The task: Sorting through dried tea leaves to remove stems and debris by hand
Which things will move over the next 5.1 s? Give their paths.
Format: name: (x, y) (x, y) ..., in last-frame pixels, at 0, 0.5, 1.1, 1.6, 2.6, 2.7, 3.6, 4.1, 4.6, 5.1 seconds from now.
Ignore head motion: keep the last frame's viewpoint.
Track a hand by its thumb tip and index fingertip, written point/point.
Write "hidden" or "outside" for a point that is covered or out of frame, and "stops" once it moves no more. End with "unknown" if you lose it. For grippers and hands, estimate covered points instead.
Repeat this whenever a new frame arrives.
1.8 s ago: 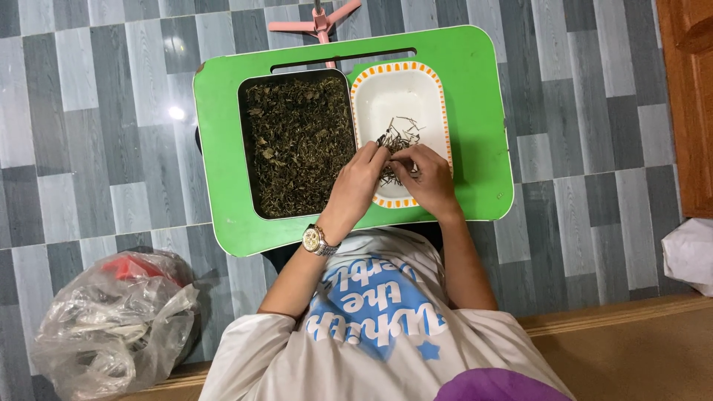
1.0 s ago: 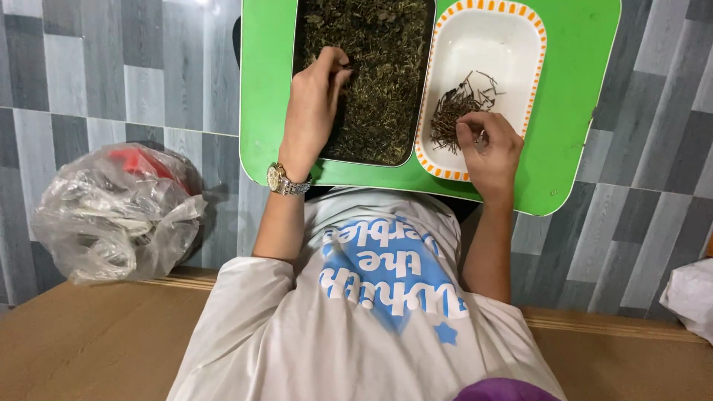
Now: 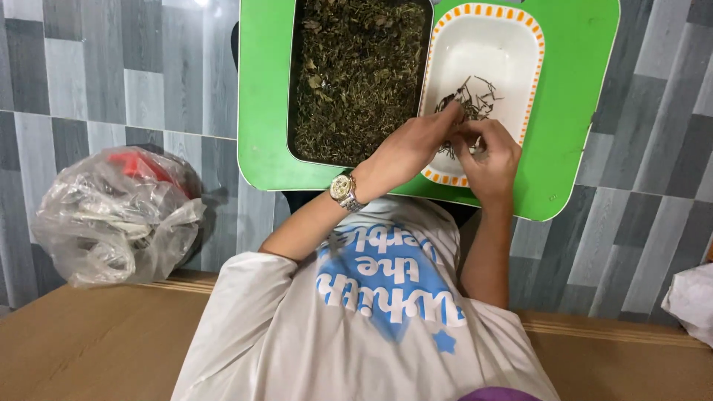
left hand: (444, 133)/(459, 123) (381, 58)/(375, 61) (349, 66)/(361, 50) (347, 81)/(357, 61) (373, 94)/(359, 92) (379, 94)/(365, 96) (458, 136)/(464, 140) (447, 128)/(465, 125) (461, 127)/(467, 119) (430, 131)/(436, 129)
right hand: (453, 131)/(460, 128) (456, 129)/(457, 132) (455, 128)/(458, 130) (453, 130)/(456, 131) (454, 130)/(457, 131) (454, 132)/(456, 133) (464, 133)/(458, 140) (461, 129)/(459, 135) (474, 124)/(481, 122) (482, 116)/(476, 121)

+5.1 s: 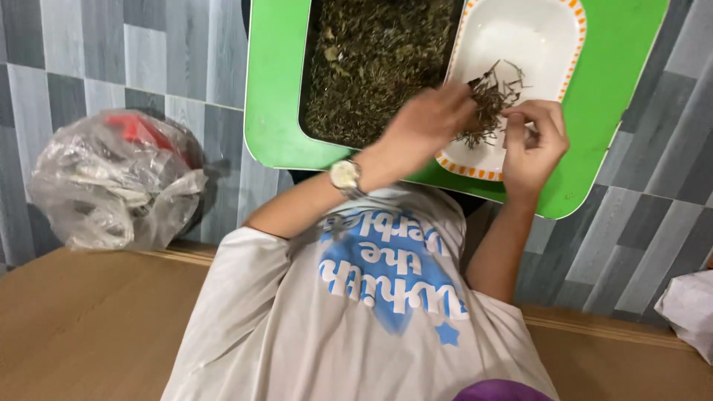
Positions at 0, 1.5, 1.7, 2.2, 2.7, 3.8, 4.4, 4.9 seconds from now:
thin brown tea stem: (502, 114) (496, 111) (499, 110) (497, 113) (498, 113) (496, 119) (489, 116) (486, 116)
left hand: (456, 120)/(463, 118) (349, 53)/(365, 45) (360, 53)/(366, 46) (353, 58)/(360, 53) (357, 69)/(361, 61) (417, 120)/(416, 87) (376, 105)/(379, 77) (377, 47)/(391, 1)
right hand: (515, 108)/(507, 113) (502, 109)/(498, 113) (500, 110)/(500, 111) (501, 114)/(496, 114) (499, 116)/(496, 114) (494, 123)/(498, 118) (488, 121)/(491, 116) (490, 119)/(488, 119)

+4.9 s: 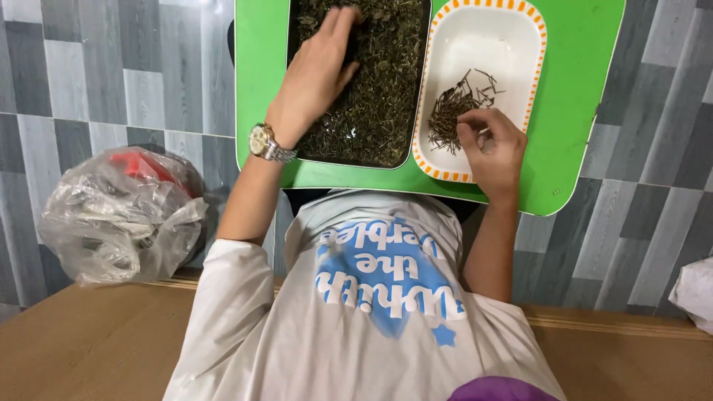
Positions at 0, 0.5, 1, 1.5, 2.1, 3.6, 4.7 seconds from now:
left hand: (350, 66)/(357, 24) (342, 90)/(346, 83) (337, 94)/(343, 81) (340, 104)/(338, 90) (354, 105)/(355, 102) (356, 104)/(351, 102) (443, 124)/(456, 124)

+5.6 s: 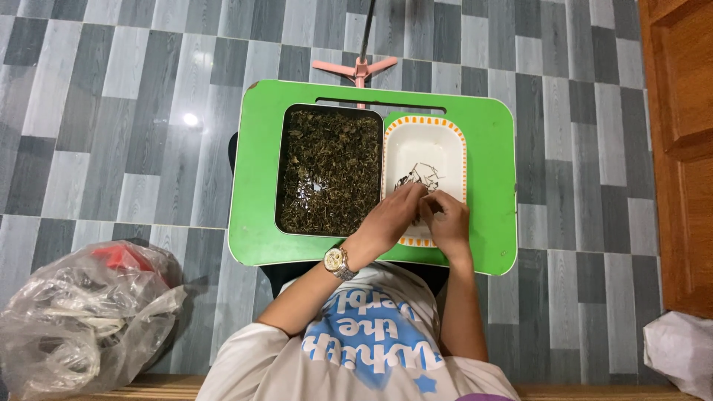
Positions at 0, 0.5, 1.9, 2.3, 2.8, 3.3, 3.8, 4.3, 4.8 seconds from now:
left hand: (415, 213)/(423, 204) (345, 203)/(337, 190) (332, 200)/(326, 203) (331, 201)/(329, 200) (333, 203)/(329, 201) (333, 200)/(330, 202) (327, 200)/(324, 200) (334, 210)/(326, 206) (324, 193)/(322, 190)
right hand: (419, 201)/(422, 204) (414, 200)/(413, 199) (341, 204)/(343, 196) (334, 204)/(336, 190) (339, 199)/(339, 197) (336, 197)/(337, 196) (330, 200)/(339, 195) (332, 203)/(334, 205) (423, 190)/(423, 199)

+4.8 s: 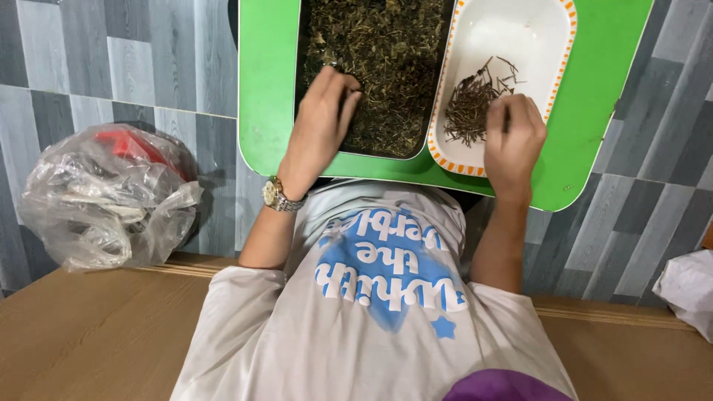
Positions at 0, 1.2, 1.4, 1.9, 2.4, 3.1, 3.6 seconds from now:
left hand: (360, 93)/(356, 88) (342, 81)/(347, 74) (345, 69)/(351, 66) (340, 73)/(351, 69) (323, 93)/(333, 93) (341, 104)/(354, 93) (464, 130)/(475, 131)
right hand: (499, 100)/(493, 111) (479, 111)/(485, 126) (476, 110)/(484, 126) (478, 108)/(483, 124) (478, 108)/(485, 124) (475, 112)/(483, 127) (483, 117)/(486, 125)

